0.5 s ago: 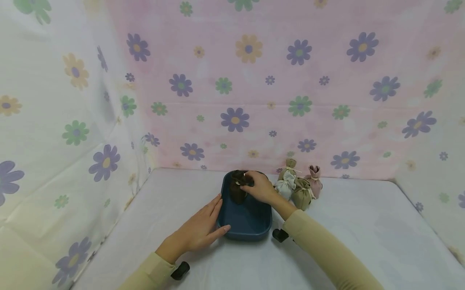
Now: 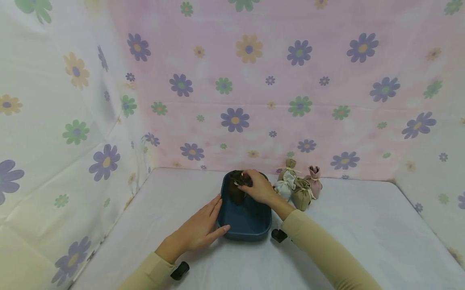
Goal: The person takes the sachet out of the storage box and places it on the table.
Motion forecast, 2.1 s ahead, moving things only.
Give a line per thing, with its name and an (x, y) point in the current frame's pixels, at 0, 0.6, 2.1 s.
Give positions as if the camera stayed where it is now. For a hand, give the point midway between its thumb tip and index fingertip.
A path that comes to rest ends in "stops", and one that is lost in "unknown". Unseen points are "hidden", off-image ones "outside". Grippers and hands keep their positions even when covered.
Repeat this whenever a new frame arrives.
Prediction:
dark brown drawstring sachet: (237, 188) (237, 188) (265, 187)
right hand: (235, 181) (233, 182) (263, 181)

